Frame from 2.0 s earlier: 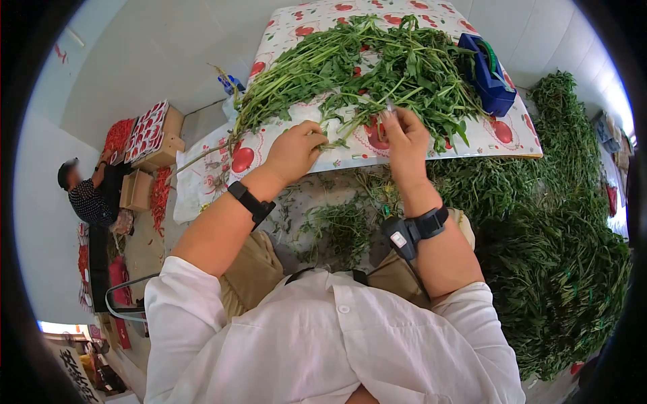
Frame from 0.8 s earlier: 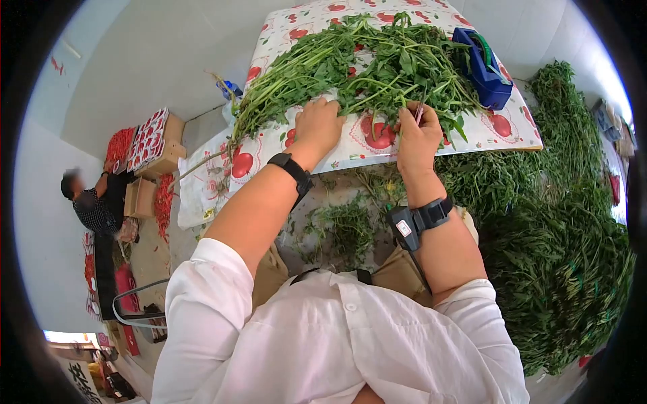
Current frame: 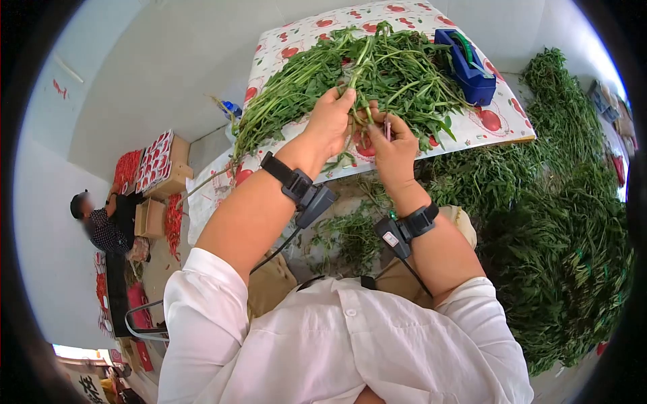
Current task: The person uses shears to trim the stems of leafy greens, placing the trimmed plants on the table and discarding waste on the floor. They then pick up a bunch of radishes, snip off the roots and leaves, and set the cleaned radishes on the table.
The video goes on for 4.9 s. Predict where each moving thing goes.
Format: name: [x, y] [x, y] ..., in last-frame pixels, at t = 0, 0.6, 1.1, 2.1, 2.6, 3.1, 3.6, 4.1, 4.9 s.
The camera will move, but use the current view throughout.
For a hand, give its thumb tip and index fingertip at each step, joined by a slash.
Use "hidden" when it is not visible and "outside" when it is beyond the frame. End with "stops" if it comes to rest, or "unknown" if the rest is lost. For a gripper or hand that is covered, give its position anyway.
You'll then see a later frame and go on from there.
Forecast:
small metal shears: [387, 127] [415, 124] [408, 124] [394, 119] [374, 122] [373, 125] stops
small bunch of leafy sprigs: [354, 86] [364, 28] hidden hidden hidden hidden hidden hidden hidden
long thick leafy stem: hidden hidden hidden hidden hidden [271, 108] [271, 109] [266, 108] [245, 91]
left hand: [353, 89]/[358, 93] [367, 29]/[369, 33] [357, 89]/[354, 83] [300, 110]/[297, 92] [260, 125]/[249, 107] [246, 138]/[241, 129] [239, 141]/[239, 141] [232, 136]/[236, 141] [185, 143]/[194, 142]
right hand: [372, 124]/[375, 116] [401, 123]/[401, 119] [392, 127]/[391, 122] [380, 125]/[377, 121] [360, 128]/[358, 125] stops

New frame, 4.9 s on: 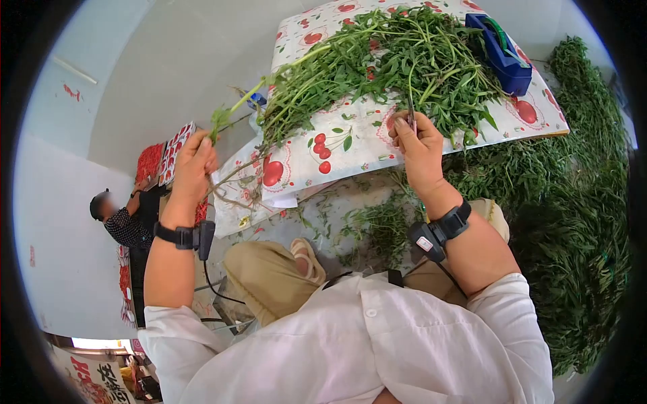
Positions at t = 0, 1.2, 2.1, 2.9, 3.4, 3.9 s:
small metal shears: [411, 116] [386, 97] [404, 70] [398, 75] [306, 193] [340, 191]
long thick leafy stem: [271, 79] [263, 141] [238, 160] [244, 196] [233, 225] [214, 221]
left hand: [206, 137]/[216, 135] [183, 234]/[181, 229] [168, 254]/[167, 250] [166, 275]/[166, 272] [159, 277]/[161, 273] [131, 289]/[137, 281]
right hand: [398, 122]/[394, 117] [390, 107]/[383, 95] [421, 83]/[405, 76] [409, 80]/[400, 73] [303, 202]/[293, 190] [348, 193]/[340, 185]

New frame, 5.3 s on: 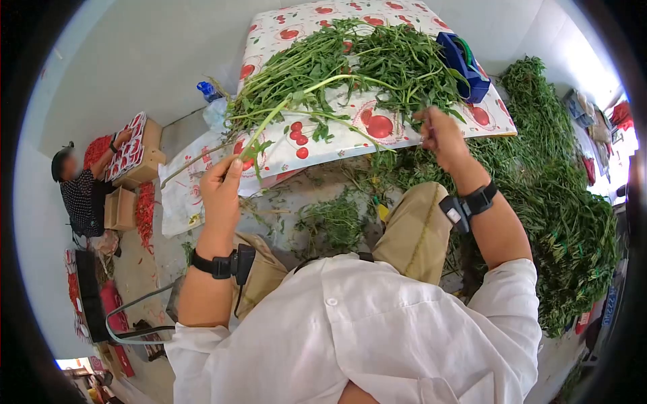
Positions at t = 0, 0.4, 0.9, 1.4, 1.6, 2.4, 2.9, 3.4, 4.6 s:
small metal shears: [423, 113] [390, 115] [385, 111] [390, 114] [397, 124] [405, 106] [410, 95] [360, 109] [384, 80]
long thick leafy stem: [298, 96] [304, 105] [306, 104] [302, 104] [300, 99] [301, 99] [300, 88] [329, 81] [368, 88]
left hand: [238, 163]/[240, 156] [238, 183]/[242, 177] [235, 187]/[239, 180] [230, 187]/[236, 180] [226, 184]/[234, 177] [222, 183]/[231, 177] [230, 177]/[239, 177] [257, 159]/[265, 153] [353, 108]/[356, 98]
right hand: [432, 107]/[419, 118] [393, 102]/[378, 112] [389, 99]/[376, 110] [395, 103]/[380, 112] [401, 108]/[384, 117] [408, 92]/[393, 100] [414, 90]/[403, 101] [364, 96]/[350, 112] [368, 80]/[369, 88]

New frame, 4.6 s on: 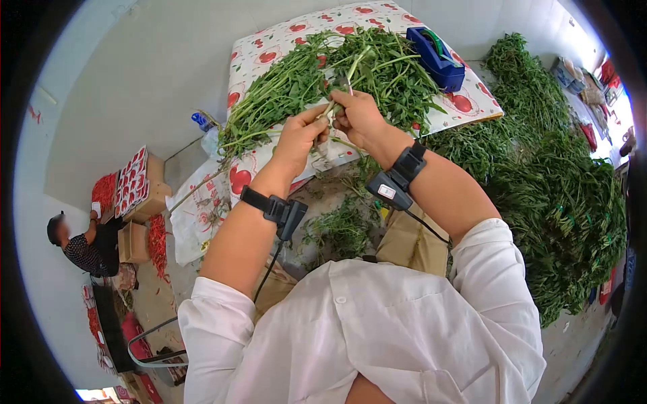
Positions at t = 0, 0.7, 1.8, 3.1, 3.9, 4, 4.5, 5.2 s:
small metal shears: [350, 89] [365, 109] [333, 112] [343, 115] [338, 137] [339, 137] [320, 151] [346, 111]
long thick leafy stem: [337, 99] [338, 117] [317, 134] hidden hidden hidden hidden hidden
slender leafy stem: [301, 134] [301, 134] [301, 134] [301, 134] [301, 134] [301, 134] [301, 134] [264, 132]
left hand: [325, 120]/[329, 110] [313, 121]/[314, 121] [300, 133]/[297, 111] [179, 228]/[173, 221] [170, 233]/[161, 223] [182, 241]/[176, 232] [241, 181]/[235, 157] [207, 148]/[205, 142]
right hand: [334, 92]/[337, 99] [367, 106]/[358, 118] [333, 120]/[333, 126] [345, 119]/[350, 116] [344, 142]/[347, 135] [343, 142]/[345, 135] [323, 157]/[311, 150] [338, 115]/[338, 102]

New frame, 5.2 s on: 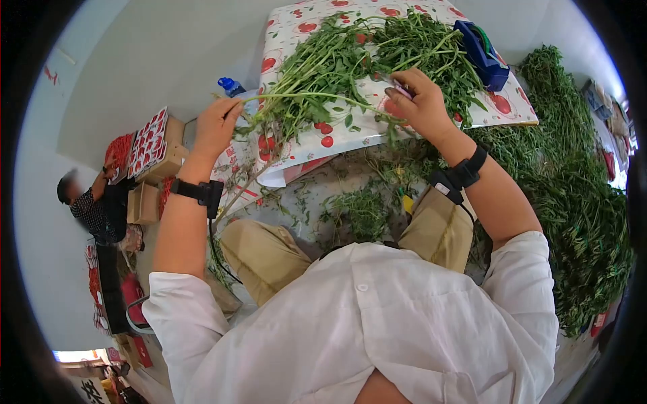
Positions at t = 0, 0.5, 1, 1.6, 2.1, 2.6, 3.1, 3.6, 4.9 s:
small metal shears: [400, 89] [364, 120] [359, 105] [364, 125] [375, 83] [410, 62] [419, 74] [366, 107] [343, 109]
slender leafy stem: [315, 95] [323, 76] [369, 70] [391, 65] [396, 58] [384, 64] [364, 70] [364, 70] [359, 80]
left hand: [242, 107]/[241, 100] [248, 115]/[245, 113] [299, 101]/[295, 100] [324, 86]/[319, 88] [339, 100]/[333, 91] [315, 121]/[312, 106] [318, 100]/[317, 99] [334, 90]/[339, 96] [334, 113]/[329, 118]
right hand: [391, 91]/[392, 78] [369, 116]/[357, 130] [364, 98]/[349, 110] [367, 115]/[354, 124] [378, 80]/[365, 89] [415, 60]/[402, 68] [420, 69]/[410, 75] [365, 90]/[354, 105] [345, 106]/[341, 120]

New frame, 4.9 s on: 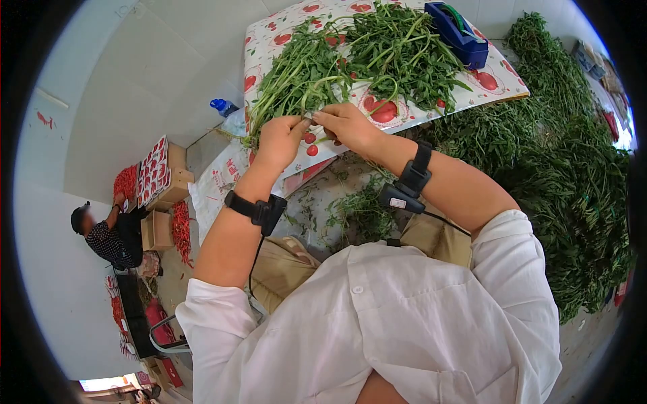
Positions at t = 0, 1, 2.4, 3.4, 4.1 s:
small metal shears: [315, 118] [351, 97] [343, 62] [351, 129] [359, 98]
slender leafy stem: [318, 89] [334, 95] [337, 92] hidden hidden
left hand: [308, 124]/[305, 129] [215, 169]/[206, 152] [313, 222]/[316, 219] [293, 179]/[290, 165] [260, 147]/[258, 140]
right hand: [315, 115]/[316, 129] [361, 118]/[358, 113] [357, 55]/[345, 49] [349, 138]/[348, 134] [353, 104]/[353, 106]

